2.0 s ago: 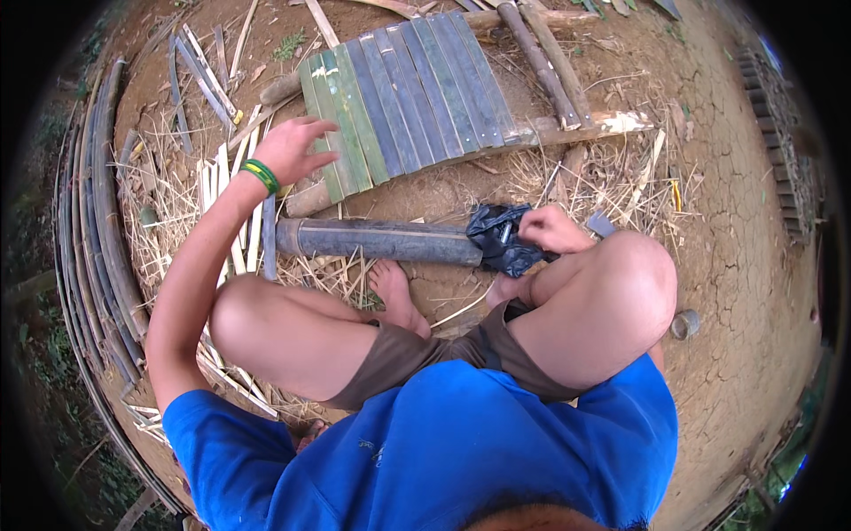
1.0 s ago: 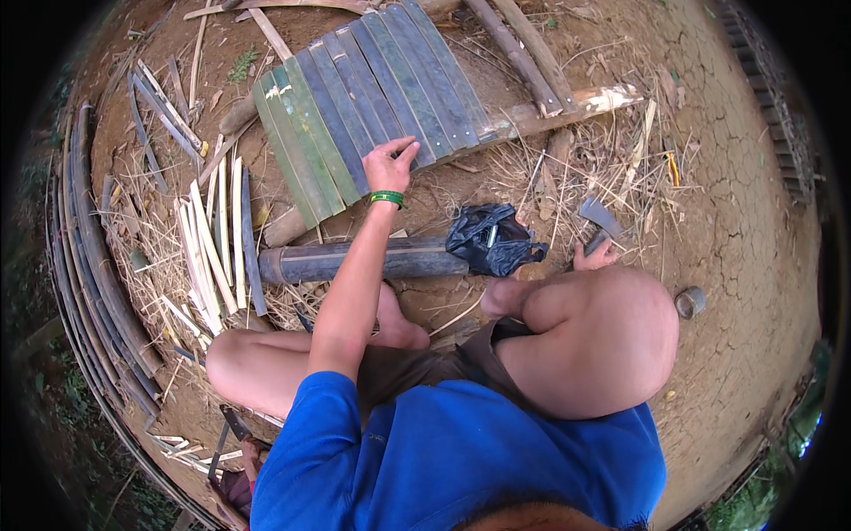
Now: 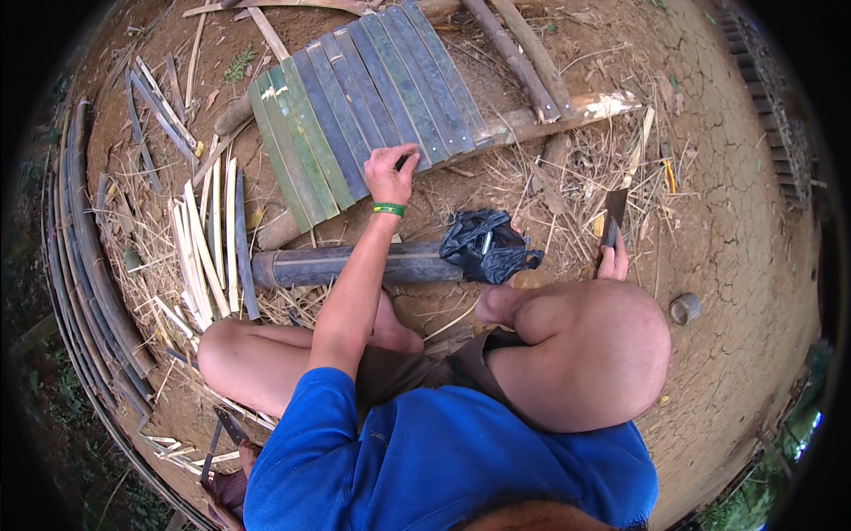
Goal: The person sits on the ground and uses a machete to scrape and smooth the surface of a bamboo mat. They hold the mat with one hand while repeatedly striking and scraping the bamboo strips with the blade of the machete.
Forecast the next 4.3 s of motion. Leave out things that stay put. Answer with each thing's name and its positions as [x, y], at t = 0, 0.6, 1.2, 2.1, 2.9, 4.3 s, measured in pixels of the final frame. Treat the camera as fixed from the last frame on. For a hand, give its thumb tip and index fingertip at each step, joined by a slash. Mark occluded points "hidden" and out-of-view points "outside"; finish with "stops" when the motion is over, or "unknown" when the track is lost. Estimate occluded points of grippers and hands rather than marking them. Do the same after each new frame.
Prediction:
hatchet with wooden handle: [612, 226] [527, 171] [465, 167] [462, 152] [485, 169] [458, 178]
left hand: [417, 156]/[413, 149] [418, 157]/[413, 154] [422, 158]/[417, 155] [423, 156]/[420, 152] [423, 134]/[418, 102] [411, 132]/[411, 102]
right hand: [600, 242]/[605, 225] [515, 180]/[517, 168] [456, 177]/[464, 164] [449, 165]/[461, 152] [468, 183]/[481, 179] [445, 187]/[457, 170]

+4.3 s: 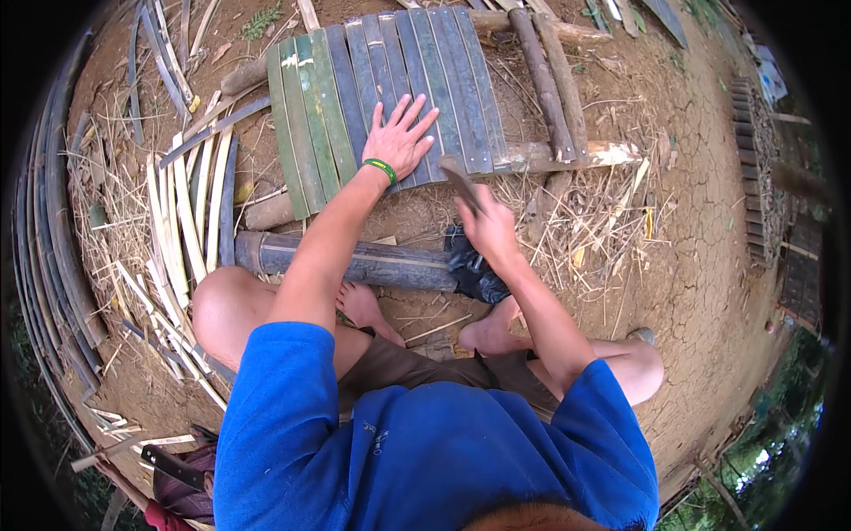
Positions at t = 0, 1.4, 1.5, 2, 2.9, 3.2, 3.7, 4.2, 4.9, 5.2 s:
hatchet with wooden handle: [468, 194] [621, 234] [619, 232] [576, 209] [488, 143] [494, 153] [485, 173] [468, 175] [448, 179] [449, 174]
left hand: [428, 137]/[436, 108] [466, 241]/[463, 242] [470, 247]/[466, 248] [480, 201]/[478, 202] [454, 164]/[458, 147] [424, 145]/[416, 136] [411, 160]/[407, 154] [415, 163]/[410, 157] stops
right hand: [457, 201]/[471, 186] [612, 215]/[603, 230] [612, 216]/[602, 229] [547, 213]/[555, 216] [462, 157]/[472, 149] [464, 154]/[473, 152] [457, 178]/[464, 175] [443, 184]/[456, 179] [435, 188]/[454, 178] [434, 188]/[454, 180]

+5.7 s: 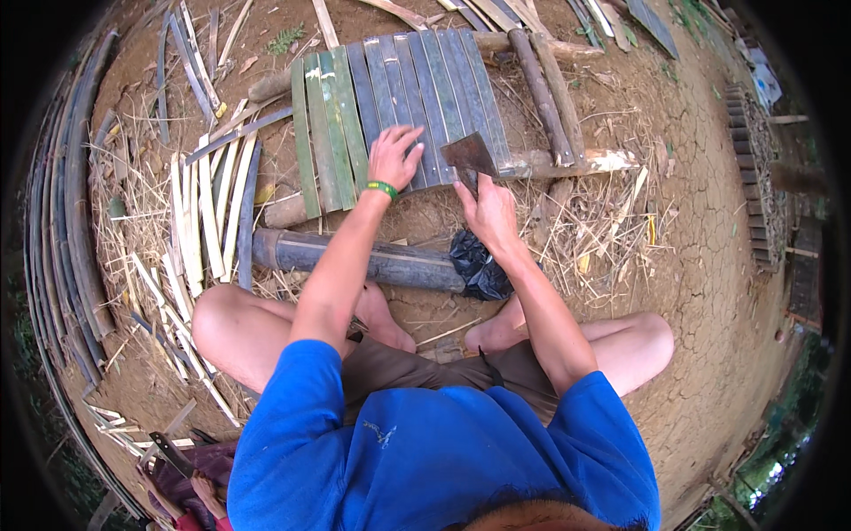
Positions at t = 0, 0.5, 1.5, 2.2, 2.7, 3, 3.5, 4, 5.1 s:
hatchet with wooden handle: [472, 173] [459, 182] [449, 174] [481, 160] [626, 186] [628, 183] [620, 171] [616, 174] [564, 168]
left hand: [423, 147]/[422, 129] [429, 152]/[432, 122] [424, 150]/[431, 122] [426, 141]/[429, 115] [471, 242]/[470, 245] [481, 248]/[477, 251] [486, 261]/[480, 258] [484, 253]/[481, 254] [399, 153]/[398, 145]
right hand: [458, 183]/[473, 176] [455, 195]/[468, 185] [448, 192]/[463, 187] [466, 176]/[483, 170] [605, 168]/[606, 183] [607, 171]/[609, 185] [602, 158]/[601, 170] [597, 161]/[598, 170] [543, 167]/[547, 178]

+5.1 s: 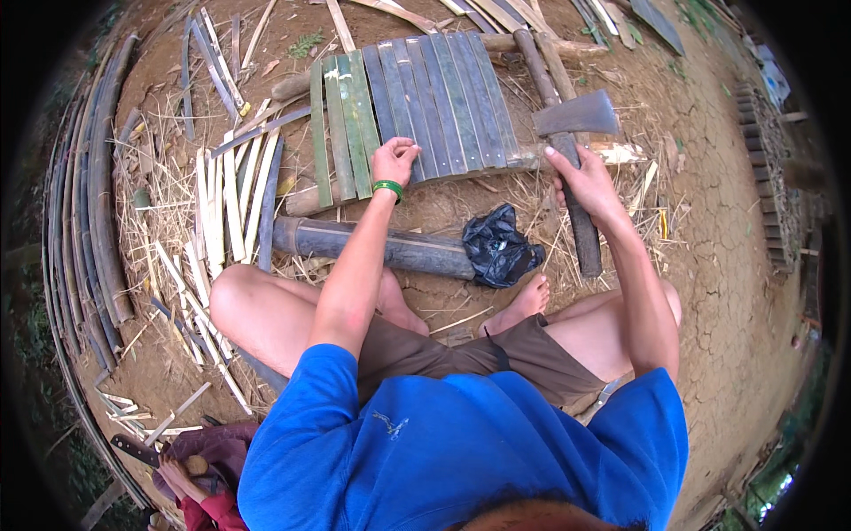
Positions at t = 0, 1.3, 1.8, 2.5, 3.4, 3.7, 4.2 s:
hatchet with wooden handle: [566, 151] [475, 163] [460, 166] [452, 163] [458, 158] [464, 162] [454, 167]
left hand: [416, 146]/[415, 140] [430, 166]/[427, 159] [431, 169]/[428, 161] [432, 170]/[428, 164] [428, 154]/[432, 130] [427, 153]/[432, 128] [424, 148]/[433, 125]
right hand: [546, 150]/[551, 162] [454, 179]/[470, 175] [446, 182]/[467, 173] [445, 176]/[462, 170] [441, 168]/[458, 159] [445, 173]/[461, 163] [448, 182]/[462, 176]

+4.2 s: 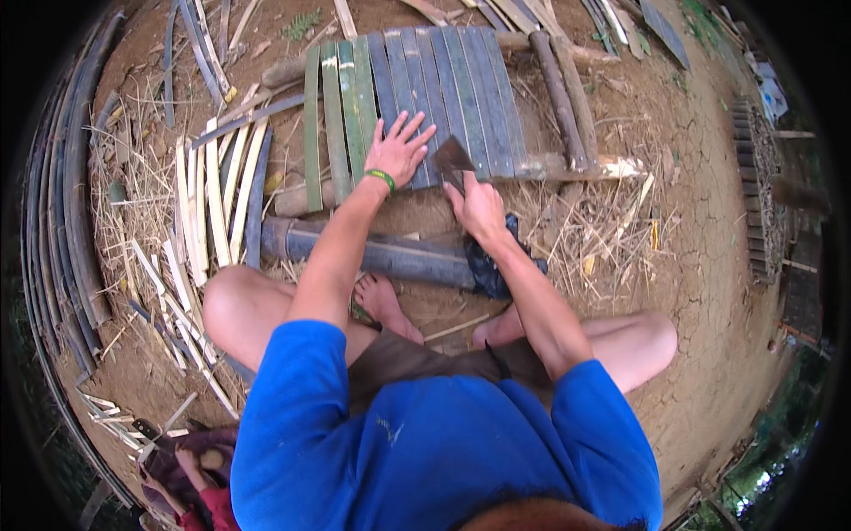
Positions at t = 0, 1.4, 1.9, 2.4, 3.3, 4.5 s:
hatchet with wooden handle: [457, 171] [571, 161] [680, 209] [696, 210] [666, 176] [528, 174]
left hand: [423, 146]/[435, 123] [421, 143]/[422, 115] [520, 245]/[513, 235] [492, 251]/[489, 251] [494, 224]/[494, 220] [384, 141]/[381, 136]
right hand: [450, 187]/[465, 182] [548, 168]/[557, 168] [671, 180]/[665, 191] [689, 185]/[681, 193] [661, 159]/[656, 169] [496, 178]/[510, 174]

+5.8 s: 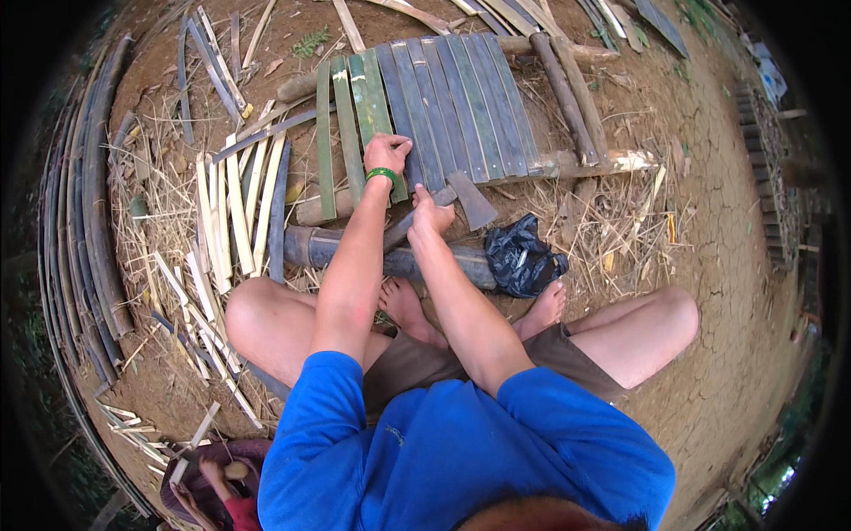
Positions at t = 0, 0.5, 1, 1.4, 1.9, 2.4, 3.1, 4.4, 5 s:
hatchet with wooden handle: [441, 200] [448, 214] [449, 217] [454, 205] [451, 193] [453, 193] [478, 198] [460, 189] [479, 191]
left hand: [408, 143]/[403, 138] [413, 162]/[410, 158] [408, 167]/[404, 164] [408, 168]/[405, 165] [426, 167]/[424, 161] [428, 171]/[427, 165] [431, 176]/[430, 171] [435, 183]/[434, 177] [421, 141]/[420, 119]
right hand: [417, 186]/[432, 191] [428, 193]/[445, 196] [428, 205]/[444, 204] [432, 190]/[448, 190] [433, 181]/[453, 185] [434, 183]/[450, 187] [458, 184]/[471, 189] [453, 203]/[463, 188] [467, 203]/[479, 196]

